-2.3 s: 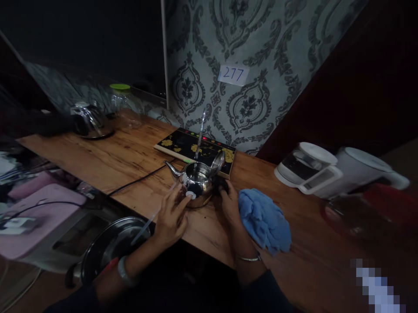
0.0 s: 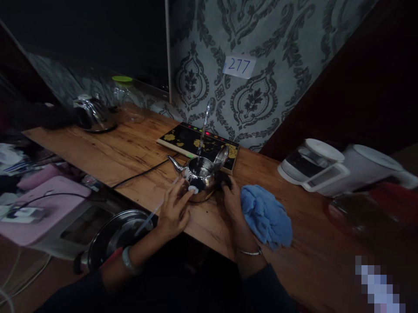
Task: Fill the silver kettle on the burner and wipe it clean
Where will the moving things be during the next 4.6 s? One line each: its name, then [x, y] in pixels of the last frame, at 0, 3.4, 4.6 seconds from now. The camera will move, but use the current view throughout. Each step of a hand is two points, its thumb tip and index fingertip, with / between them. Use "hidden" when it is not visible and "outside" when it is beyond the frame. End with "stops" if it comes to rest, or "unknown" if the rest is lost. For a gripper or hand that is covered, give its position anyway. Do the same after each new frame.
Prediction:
left hand: [185, 206]/[195, 190] [184, 188]/[180, 174] [196, 225]/[202, 227]

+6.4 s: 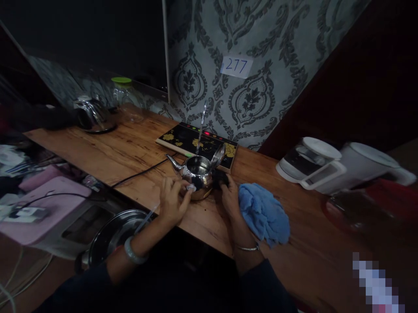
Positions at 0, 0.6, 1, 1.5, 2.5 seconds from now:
blue cloth: [264, 213] [264, 213] [261, 212] [215, 201] [261, 198]
left hand: [189, 190]/[190, 186] [189, 185]/[180, 165] [195, 184]/[185, 158] [196, 184]/[190, 159] [180, 191]/[180, 175]
right hand: [220, 181]/[217, 175] [227, 190]/[229, 170] [261, 212]/[258, 203] [217, 203]/[217, 179] [284, 202]/[286, 183]

